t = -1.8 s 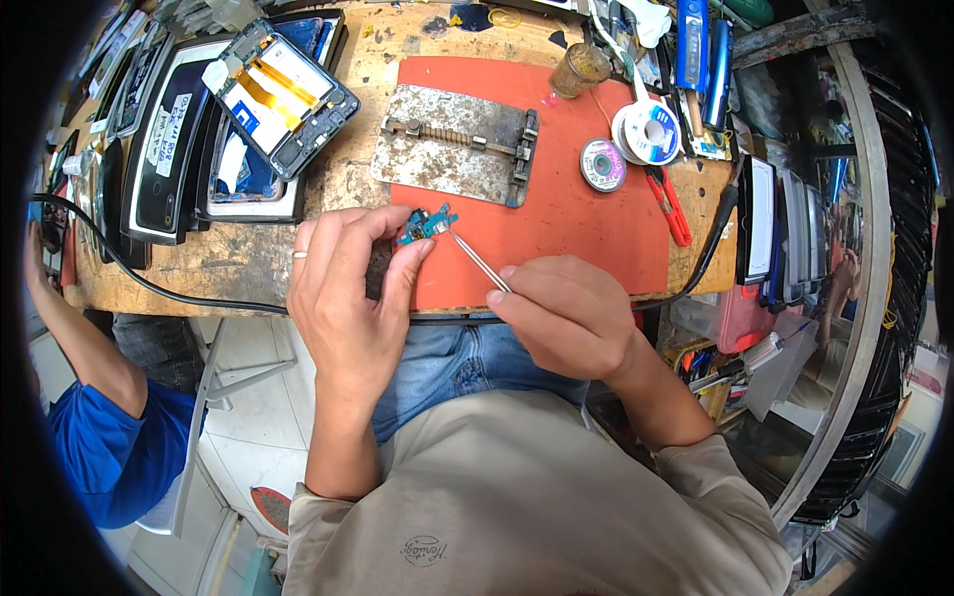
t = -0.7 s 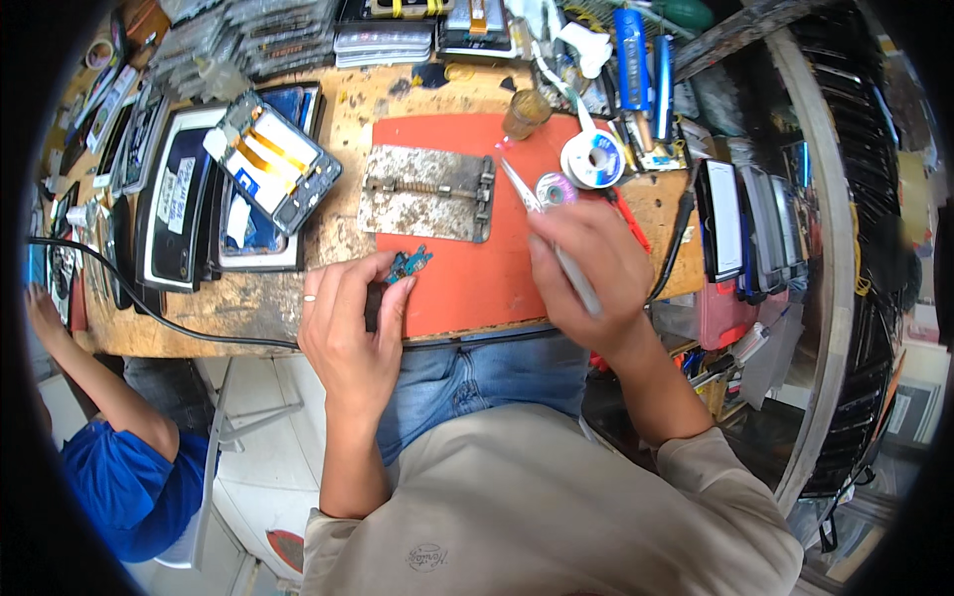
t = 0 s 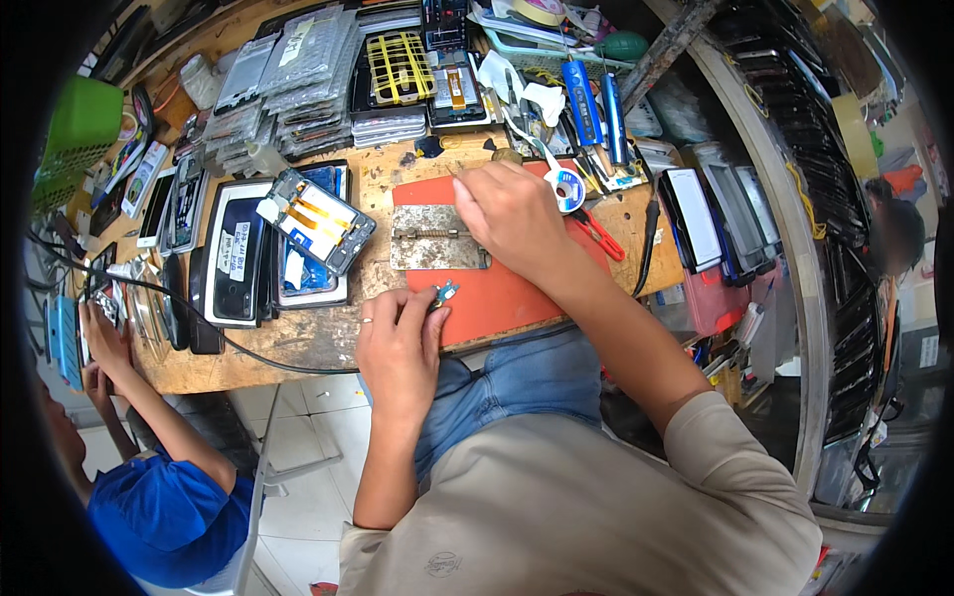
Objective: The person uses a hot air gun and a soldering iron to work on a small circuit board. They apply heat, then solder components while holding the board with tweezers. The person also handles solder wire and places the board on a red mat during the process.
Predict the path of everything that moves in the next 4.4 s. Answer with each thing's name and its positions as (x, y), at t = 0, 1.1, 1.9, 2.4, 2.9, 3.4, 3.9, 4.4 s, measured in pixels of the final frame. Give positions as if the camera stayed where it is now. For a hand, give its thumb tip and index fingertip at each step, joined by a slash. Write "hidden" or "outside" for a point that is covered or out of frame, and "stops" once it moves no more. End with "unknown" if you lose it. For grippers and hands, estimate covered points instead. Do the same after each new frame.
metal circuit board clamp holder: (438, 238) (343, 135) hidden hidden hidden hidden hidden hidden
large white solder spool with blue label: (565, 189) (565, 189) (565, 189) (565, 189) (610, 175) (358, 119) hidden hidden
flat desoldering wick reel: (537, 224) (537, 224) (537, 224) (537, 224) (488, 214) (489, 290) (489, 290) (487, 281)
left hand: (440, 314)/(432, 297) (316, 159)/(313, 149) (606, 372)/(612, 373) (502, 253)/(496, 227) (500, 218)/(493, 194) (368, 116)/(341, 96) (180, 1)/(163, 10) (170, 18)/(169, 21)
right hand: (464, 198)/(470, 195) (530, 282)/(526, 261) (732, 389)/(740, 382) (573, 239)/(592, 188) (581, 200)/(607, 156) (484, 231)/(510, 157) (545, 318)/(543, 291) (502, 303)/(504, 270)

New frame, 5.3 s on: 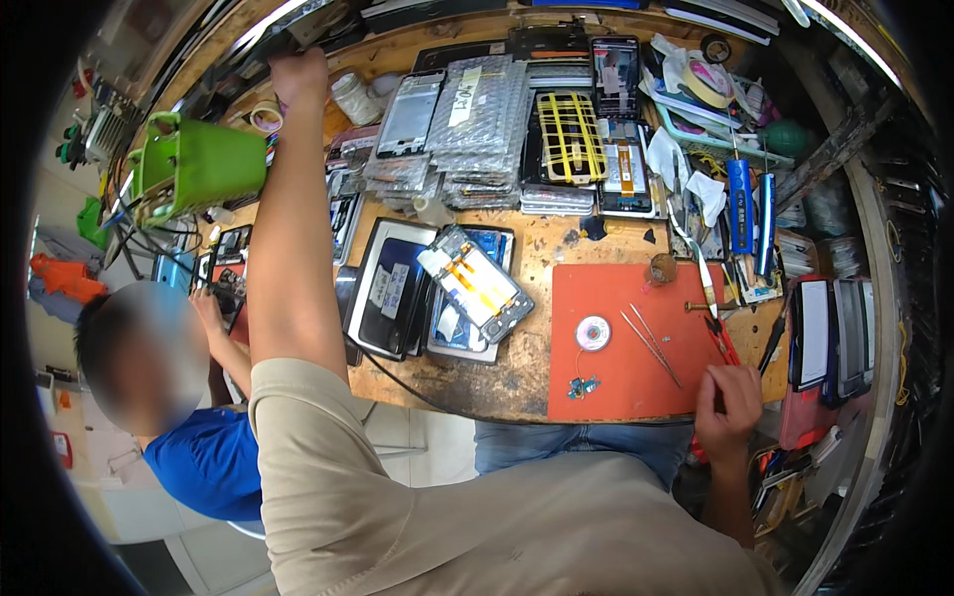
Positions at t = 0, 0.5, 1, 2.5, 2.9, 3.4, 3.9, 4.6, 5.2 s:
small solder wire spool: hidden hidden (586, 256) (460, 401) (501, 424) (512, 424) (518, 419) (525, 417) (536, 422)
black soldering iron: (777, 331) (777, 331) (777, 331) (777, 331) (777, 331) (777, 331) (777, 331) (784, 333) (788, 381)
left hand: (312, 41)/(291, 43) (319, 9)/(298, 20) (575, 263)/(579, 204) (483, 395)/(470, 373) (530, 413)/(526, 404) (540, 409)/(536, 403) (542, 401)/(538, 398) (550, 402)/(544, 399) (553, 401)/(551, 399)
right hand: (706, 377)/(710, 369) (750, 384)/(756, 377) (761, 381)/(761, 354) (585, 399)/(578, 367) (590, 404)/(591, 383) (596, 366)/(585, 348) (781, 363)/(781, 338) (777, 378)/(769, 356) (780, 372)/(782, 366)

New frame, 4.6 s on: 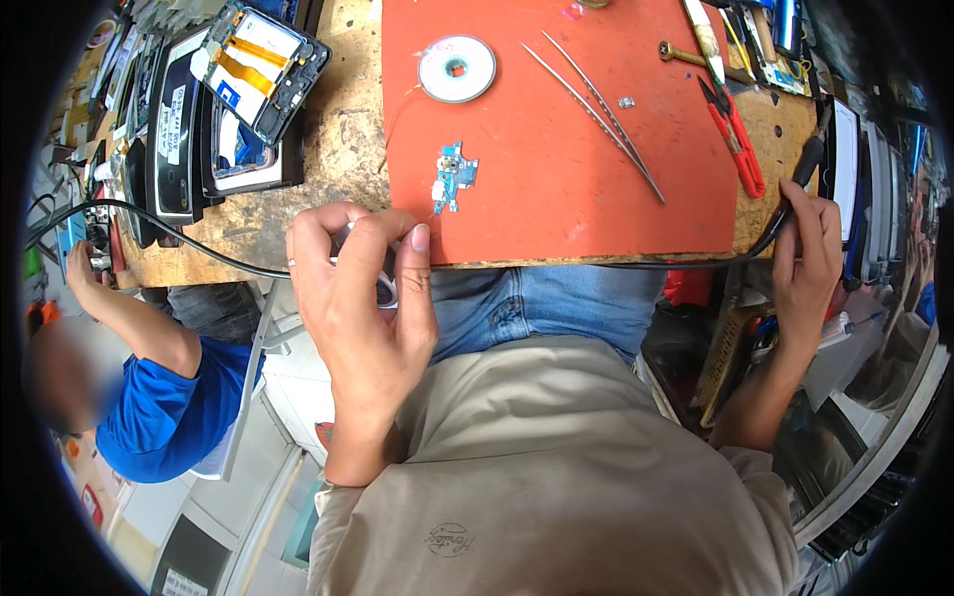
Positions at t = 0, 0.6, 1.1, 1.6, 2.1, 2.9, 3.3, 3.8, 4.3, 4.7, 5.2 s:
small solder wire spool: (376, 268) (398, 273) (405, 273) (392, 276) (401, 281) (400, 279) (400, 279) (399, 277) (398, 275) (399, 269) (397, 267)
black soldering iron: (808, 161) (816, 236) (626, 276) (552, 280) (541, 268) (548, 266) (550, 270) (573, 267) (565, 264) (550, 263) (539, 262)
left hand: (418, 233)/(404, 230) (424, 231)/(415, 229) (425, 215)/(417, 219) (415, 219)/(406, 227) (416, 233)/(412, 237) (413, 229)/(409, 234) (415, 229)/(411, 233) (416, 228)/(413, 234) (420, 227)/(413, 233) (418, 221)/(414, 229) (415, 219)/(411, 228)
right hand: (794, 224)/(790, 187) (808, 219)/(814, 209) (621, 357)/(644, 300) (558, 306)/(560, 278) (560, 302)/(533, 272) (563, 300)/(531, 274) (565, 301)/(535, 277) (576, 303)/(559, 278) (567, 292)/(578, 247) (553, 289)/(565, 260) (547, 286)/(560, 258)

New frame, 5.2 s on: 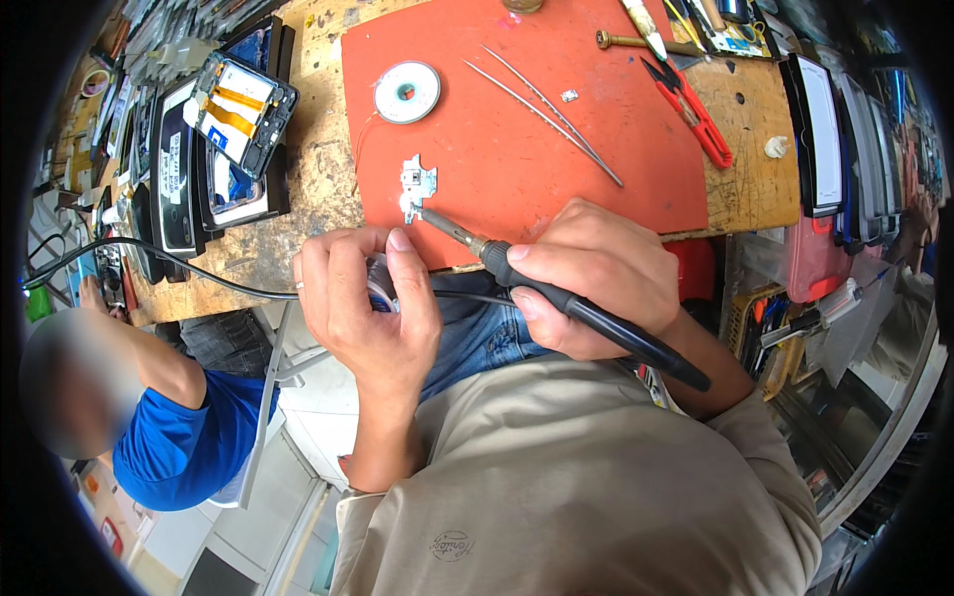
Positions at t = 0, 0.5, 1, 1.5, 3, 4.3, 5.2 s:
small solder wire spool: (380, 283) (379, 285) (380, 285) (378, 286) (384, 297) (389, 301) (378, 299)
left hand: (393, 237)/(389, 245) (391, 240)/(387, 248) (388, 235)/(384, 244) (385, 234)/(381, 243) (395, 255)/(396, 223) (400, 260)/(401, 227) (388, 258)/(388, 241)
right hand: (516, 284)/(520, 254) (519, 288)/(520, 251) (515, 292)/(519, 262) (514, 290)/(514, 262) (512, 294)/(515, 262) (513, 296)/(521, 267) (509, 296)/(515, 272)

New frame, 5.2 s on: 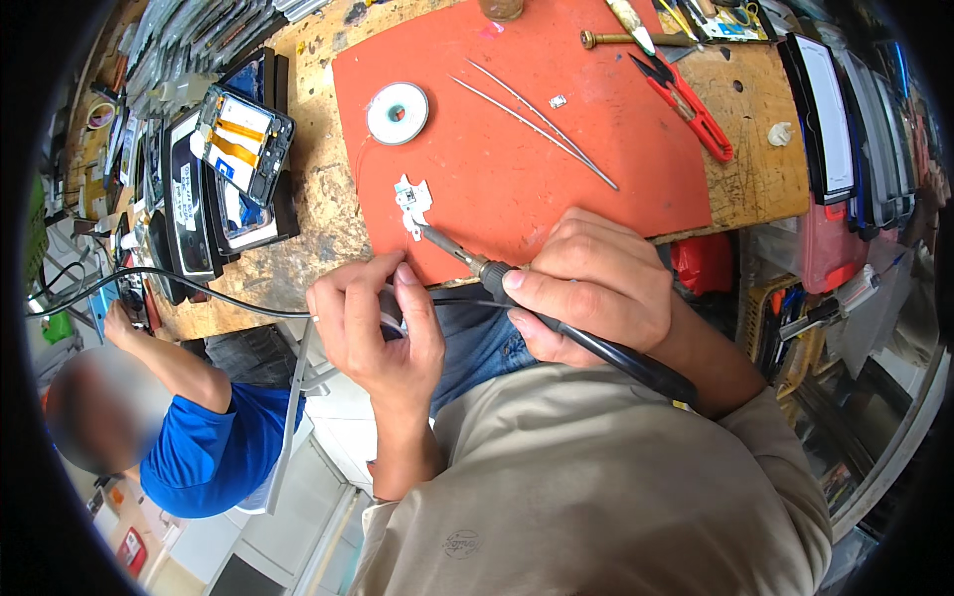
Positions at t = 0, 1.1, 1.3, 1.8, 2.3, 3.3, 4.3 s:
left hand: (397, 271)/(395, 255) (401, 271)/(399, 272) (403, 265)/(400, 268) (391, 270)/(385, 268) (392, 259)/(382, 239) (398, 254)/(394, 233) (399, 254)/(394, 233)

